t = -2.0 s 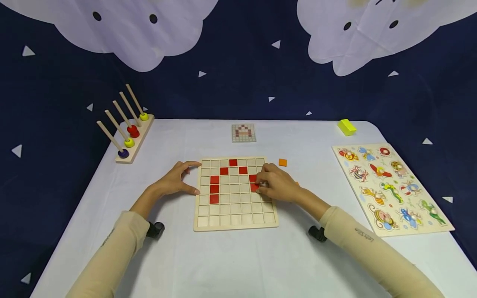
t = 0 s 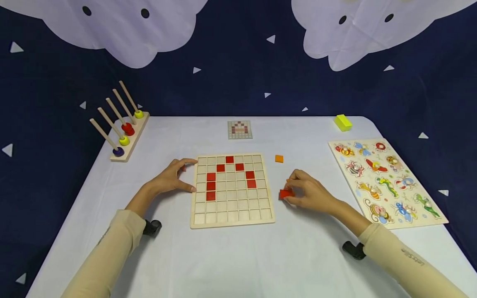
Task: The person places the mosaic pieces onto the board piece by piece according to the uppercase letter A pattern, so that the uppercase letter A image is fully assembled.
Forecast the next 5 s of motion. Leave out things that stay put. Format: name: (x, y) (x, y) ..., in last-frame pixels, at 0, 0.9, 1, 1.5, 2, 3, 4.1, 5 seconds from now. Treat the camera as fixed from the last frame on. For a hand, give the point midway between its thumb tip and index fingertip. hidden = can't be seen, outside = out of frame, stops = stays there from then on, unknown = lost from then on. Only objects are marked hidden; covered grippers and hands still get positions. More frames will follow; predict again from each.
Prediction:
red square mosaic tile: (285, 194) (252, 193) stops
orange square mosaic tile: hidden hidden hidden hidden (290, 194) (245, 189) (221, 186) (221, 186)
right hand: (286, 197) (254, 195) (254, 196) (272, 194) (290, 196) (245, 190) (224, 185) (295, 184)

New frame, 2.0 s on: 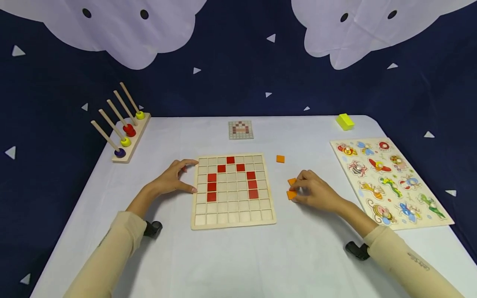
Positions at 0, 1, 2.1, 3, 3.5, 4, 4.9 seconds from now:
orange square mosaic tile: (291, 195) (246, 190) (222, 187) stops
orange square mosaic tile: (292, 181) (292, 181) (292, 181) (294, 183) (282, 181) (248, 186) (232, 186)
right hand: (292, 197) (246, 191) (225, 186) (296, 185) (285, 184) (251, 188) (234, 188)

